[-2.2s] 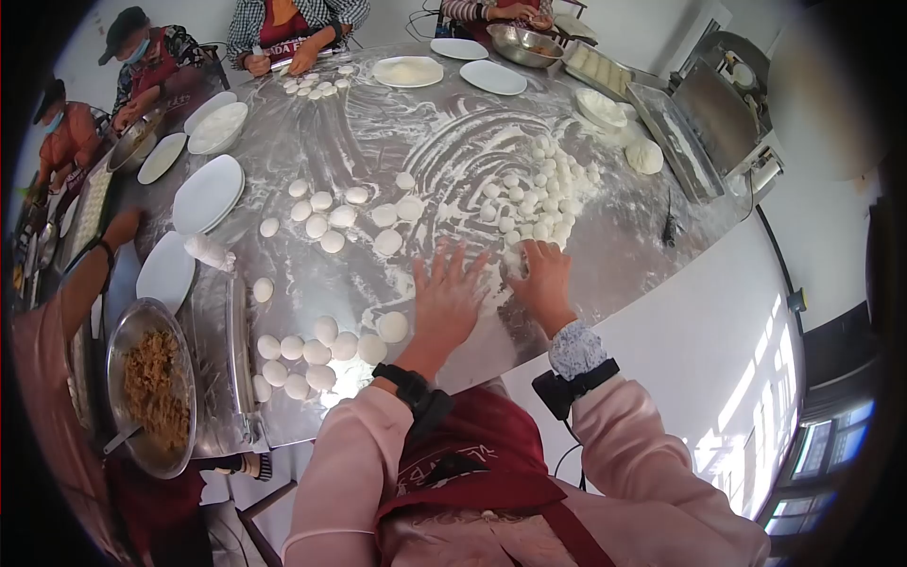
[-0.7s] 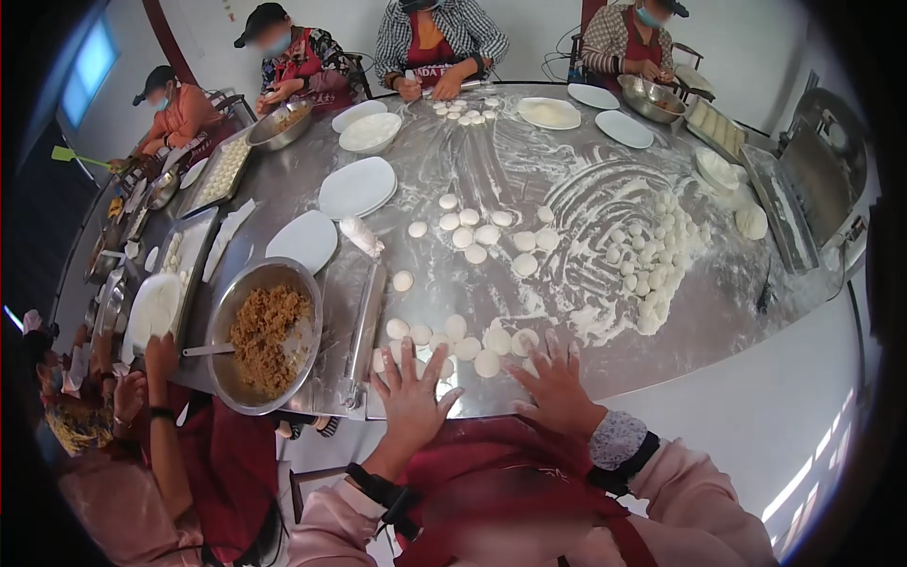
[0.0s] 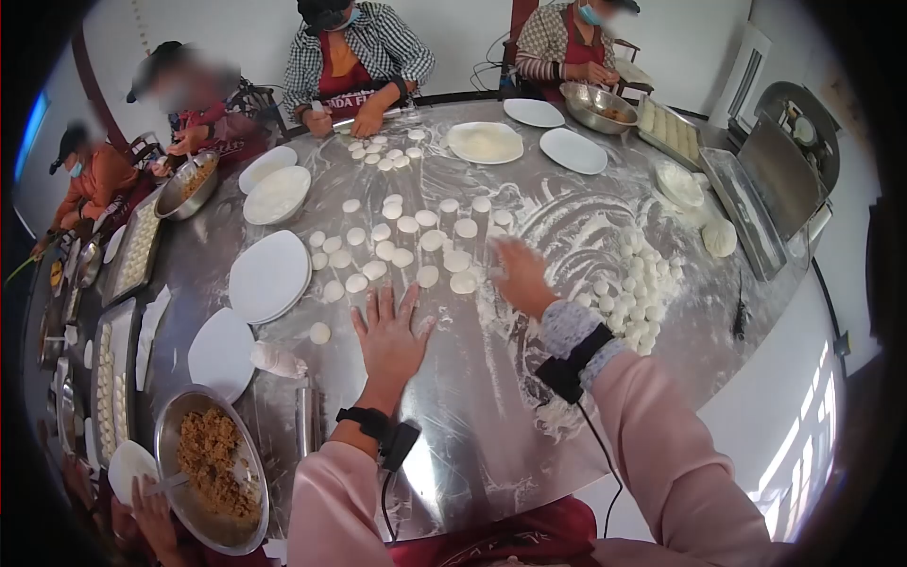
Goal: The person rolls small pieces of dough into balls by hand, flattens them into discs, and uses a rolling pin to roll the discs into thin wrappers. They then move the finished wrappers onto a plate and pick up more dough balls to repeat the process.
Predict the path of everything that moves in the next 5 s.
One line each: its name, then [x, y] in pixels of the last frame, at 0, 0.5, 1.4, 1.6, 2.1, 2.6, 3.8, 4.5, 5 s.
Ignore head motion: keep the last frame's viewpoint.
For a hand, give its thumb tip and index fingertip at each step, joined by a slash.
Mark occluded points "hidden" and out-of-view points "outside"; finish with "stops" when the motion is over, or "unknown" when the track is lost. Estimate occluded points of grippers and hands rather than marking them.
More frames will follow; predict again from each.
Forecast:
pile of floured dough pieces: [629, 291] [624, 321] [620, 389] stops
right hand: [491, 275]/[491, 236] [663, 253]/[671, 244] [499, 443]/[477, 417] [526, 448]/[521, 420] [508, 464]/[501, 441] [534, 452]/[527, 430] [499, 483]/[501, 460] [504, 484]/[516, 459] [512, 486]/[516, 465]

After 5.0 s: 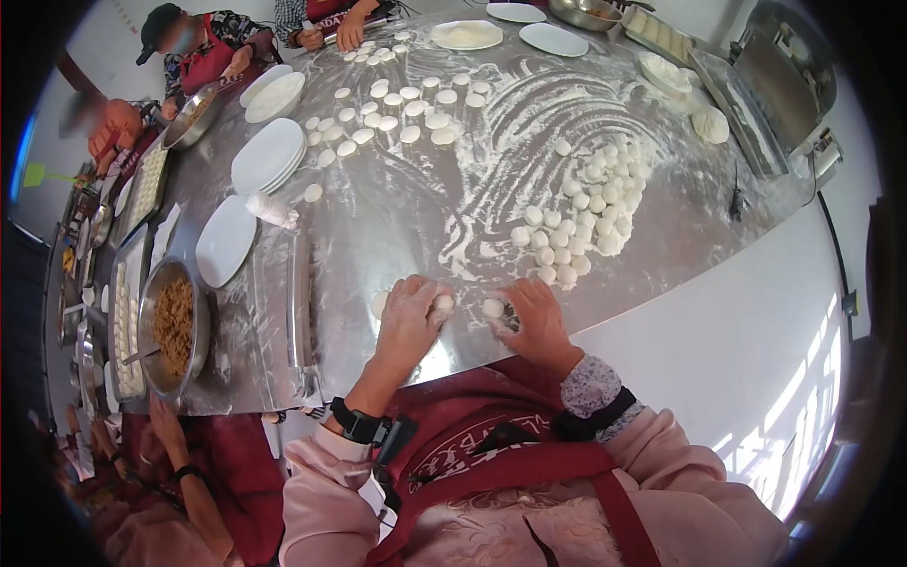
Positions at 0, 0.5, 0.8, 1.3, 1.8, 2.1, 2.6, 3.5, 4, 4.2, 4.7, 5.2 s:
white dough piece: [442, 305] [321, 302] stops
white dough piece: [492, 308] [490, 305] [489, 306] [442, 308] [401, 312] [377, 314] [338, 317] stops
white dough piece: hidden hidden hidden hidden hidden [469, 261] [419, 293] [340, 344] stops
white dough piece: hidden hidden hidden hidden hidden hidden hidden [522, 249] [444, 288] [358, 326] stops
left hand: [443, 308]/[447, 292] [452, 231]/[434, 178] [477, 262]/[478, 223] [399, 251]/[385, 216] [504, 269]/[507, 228] [443, 269]/[440, 233] [493, 267]/[495, 225] [497, 253]/[496, 210] [438, 256]/[431, 218] [473, 222]/[462, 172] [472, 258]/[467, 219] [446, 258]/[435, 224]
right hand: [495, 323]/[496, 294] [493, 322]/[494, 294] [496, 321]/[495, 290] [446, 318]/[447, 297] [535, 256]/[538, 220] [493, 269]/[488, 243] [528, 230]/[528, 201] [539, 252]/[543, 223] [474, 281]/[470, 261] [560, 243]/[558, 224] [553, 298]/[545, 266] [484, 302]/[479, 266]

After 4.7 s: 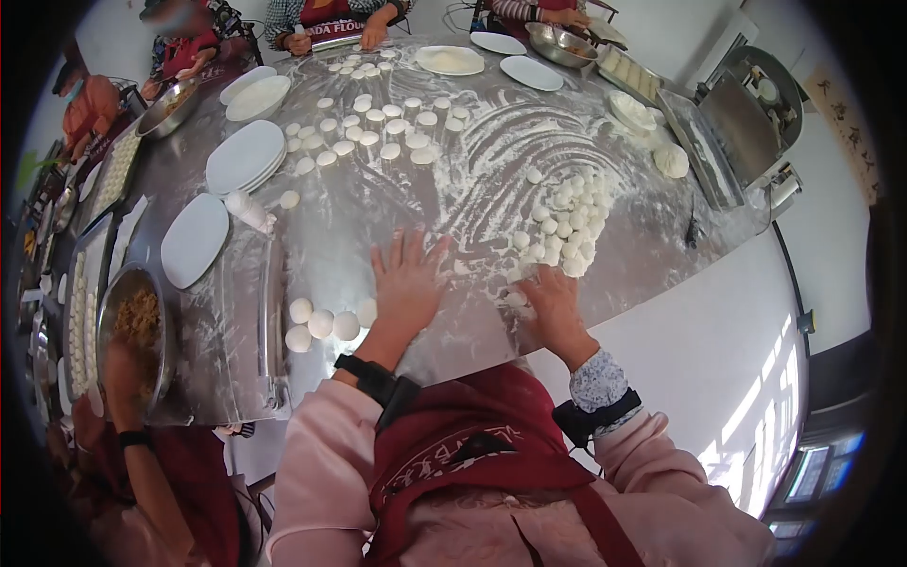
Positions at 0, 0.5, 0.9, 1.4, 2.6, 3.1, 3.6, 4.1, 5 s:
white dough piece: hidden [450, 307] [445, 304] [456, 305] [362, 288] stops
white dough piece: hidden hidden hidden hidden hidden [476, 299] [475, 302] [377, 291] [377, 291]
left hand: [448, 274]/[445, 237] [422, 273]/[415, 239] [423, 272]/[415, 239] [425, 269]/[418, 230] [492, 268]/[497, 227] [446, 271]/[445, 235] [444, 269]/[444, 233] [499, 276]/[505, 238] [486, 269]/[492, 232]
right hand: [523, 314]/[517, 284] [458, 317]/[454, 282] [454, 324]/[446, 289] [456, 314]/[465, 287] [533, 300]/[543, 276] [471, 311]/[480, 292] [459, 319]/[459, 288] [523, 280]/[531, 251] [524, 292]/[527, 268]

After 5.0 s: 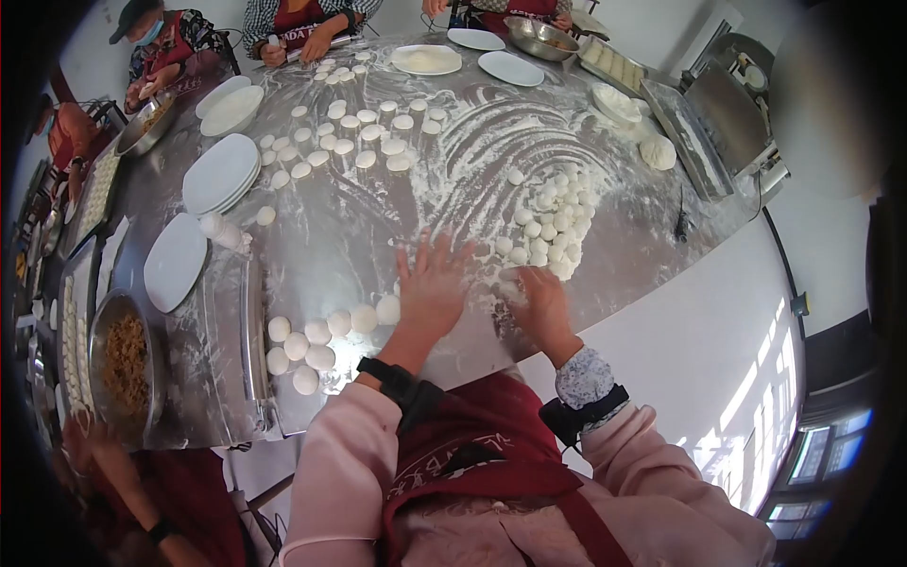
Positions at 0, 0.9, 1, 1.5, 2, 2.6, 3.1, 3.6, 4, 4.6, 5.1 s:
white dough piece: hidden hidden hidden hidden hidden hidden [489, 302] [444, 281] stops
white dough piece: hidden hidden hidden hidden hidden hidden hidden hidden [481, 294] [404, 300] [404, 300]
left hand: [468, 279]/[472, 240] [495, 278]/[500, 241] [475, 279]/[481, 242] [486, 257]/[489, 211] [462, 271]/[466, 234] [501, 271]/[501, 229] [455, 264]/[457, 224] [501, 271]/[501, 227] [457, 263]/[459, 223] [520, 266]/[526, 225] [468, 260]/[472, 222]
right hand: [509, 301]/[511, 276] [527, 306]/[539, 284] [509, 311]/[520, 292] [491, 309]/[500, 282] [484, 315]/[493, 291] [519, 271]/[525, 242] [472, 298]/[477, 283] [518, 261]/[523, 230] [491, 304]/[497, 280] [536, 284]/[546, 254] [485, 318]/[497, 296]

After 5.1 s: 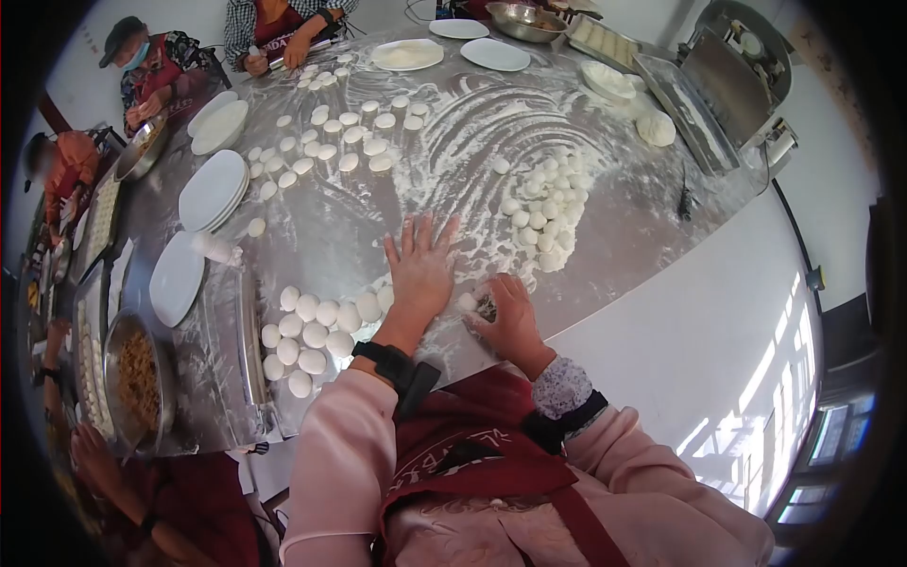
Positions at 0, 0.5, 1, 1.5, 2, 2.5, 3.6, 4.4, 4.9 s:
white dough piece: [274, 367] [274, 367] [274, 367] [279, 305] hidden hidden hidden hidden hidden
white dough piece: [271, 336] [271, 336] [271, 336] [268, 291] hidden hidden hidden hidden hidden
white dough piece: [466, 302] [407, 295] [407, 295] hidden hidden hidden hidden hidden hidden
white dough piece: hidden hidden hidden hidden hidden hidden [345, 347] [276, 382] [225, 407]
pile of floured dough pieces: [547, 207] [547, 207] [547, 207] [547, 207] [547, 207] [546, 210] [494, 275] [389, 336] [389, 336]
left hand: [453, 256]/[454, 217] [512, 266]/[512, 227] [363, 345]/[324, 300] [359, 317]/[338, 271] [382, 241]/[374, 196] [400, 284]/[390, 241] [381, 320]/[378, 305] [351, 303]/[337, 267] [412, 293]/[401, 252]
right hand: [472, 314]/[483, 291] [539, 281]/[534, 271] [482, 313]/[487, 279] [393, 331]/[368, 294] [489, 179]/[496, 142] [521, 173]/[530, 139] [453, 303]/[438, 261] [391, 341]/[388, 315] [448, 278]/[440, 247]

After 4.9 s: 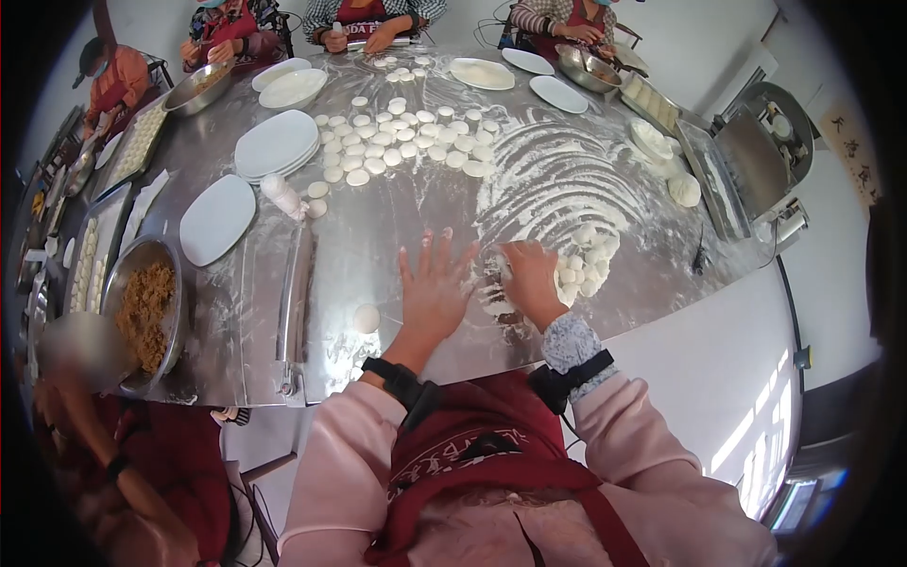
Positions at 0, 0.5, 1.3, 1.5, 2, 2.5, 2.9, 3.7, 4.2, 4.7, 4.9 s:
white dough piece: hidden [457, 323] [422, 327] [411, 328] [382, 330] stops
white dough piece: hidden hidden [504, 289] [486, 298] [458, 304] [428, 310] [403, 315] stops
white dough piece: hidden hidden hidden hidden hidden hidden [550, 294] [492, 323] [422, 307] stops
left hand: [473, 284]/[472, 244] [422, 287]/[418, 254] [483, 284]/[486, 244] [453, 285]/[458, 247] [480, 263]/[482, 219] [436, 278]/[439, 242] [486, 261]/[490, 212] [438, 282]/[435, 246] [504, 292]/[513, 253] [445, 275]/[445, 239] [446, 273]/[446, 237]
right hand: [503, 278]/[503, 249] [453, 322]/[453, 297] [497, 311]/[500, 281] [476, 313]/[482, 287] [514, 312]/[526, 283] [465, 315]/[474, 292] [543, 299]/[545, 284] [456, 329]/[465, 300] [533, 320]/[537, 289] [456, 312]/[463, 290] [466, 314]/[473, 290]

